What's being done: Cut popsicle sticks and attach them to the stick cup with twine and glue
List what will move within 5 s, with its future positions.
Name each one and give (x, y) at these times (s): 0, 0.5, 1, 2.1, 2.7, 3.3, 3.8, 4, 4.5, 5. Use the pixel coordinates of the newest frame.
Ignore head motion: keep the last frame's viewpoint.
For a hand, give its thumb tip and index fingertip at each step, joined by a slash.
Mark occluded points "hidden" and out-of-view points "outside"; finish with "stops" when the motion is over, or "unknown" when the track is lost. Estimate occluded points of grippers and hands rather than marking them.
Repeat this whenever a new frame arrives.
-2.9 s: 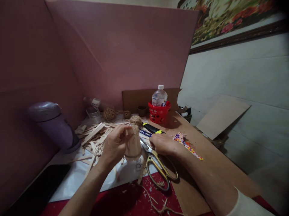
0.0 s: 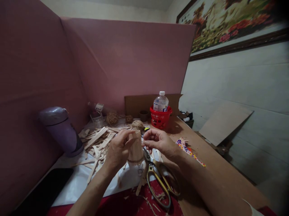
short piece of twine: (142, 141) (140, 139) (139, 140) (136, 140) (135, 140) (135, 139) (134, 138) stops
left hand: (132, 139)/(136, 133) (140, 142)/(142, 139) (137, 141)/(139, 143) (133, 141)/(133, 135) (133, 140)/(136, 135) (135, 141)/(136, 134) (135, 140)/(134, 133) (135, 140)/(134, 132) (133, 139)/(134, 132) (132, 139)/(133, 132)
right hand: (143, 143)/(145, 139) (142, 140)/(140, 135) (143, 141)/(141, 143) (143, 140)/(142, 144) (141, 141)/(142, 143) (141, 140)/(142, 143) (144, 140)/(139, 142) stops

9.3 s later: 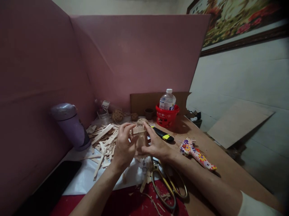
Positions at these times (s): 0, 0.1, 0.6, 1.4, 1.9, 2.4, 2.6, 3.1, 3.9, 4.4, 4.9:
left hand: (136, 135)/(138, 127) (136, 136)/(139, 133) (137, 140)/(139, 142) (137, 139)/(137, 142) (138, 140)/(138, 142) (137, 139)/(138, 142) (137, 139)/(138, 141) (137, 134)/(132, 135) (142, 136)/(135, 123) (139, 132)/(136, 123) (141, 133)/(136, 123)

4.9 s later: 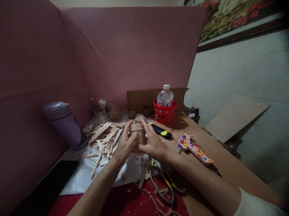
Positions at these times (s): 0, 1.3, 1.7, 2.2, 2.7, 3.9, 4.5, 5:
right hand: (138, 146)/(140, 119) (136, 146)/(139, 119) (139, 145)/(141, 118) (141, 134)/(141, 117) stops

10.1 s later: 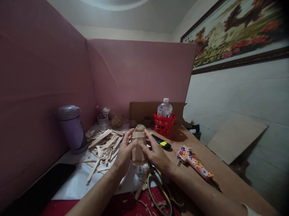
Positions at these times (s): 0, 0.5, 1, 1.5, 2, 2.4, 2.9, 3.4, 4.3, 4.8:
right hand: (141, 143)/(143, 129) (141, 143)/(144, 129) (141, 143)/(143, 129) (141, 144)/(143, 129) (145, 145)/(143, 141) (144, 147)/(142, 146) (144, 147)/(143, 147) (144, 147)/(142, 146) (141, 141)/(143, 144) (142, 142)/(143, 144)

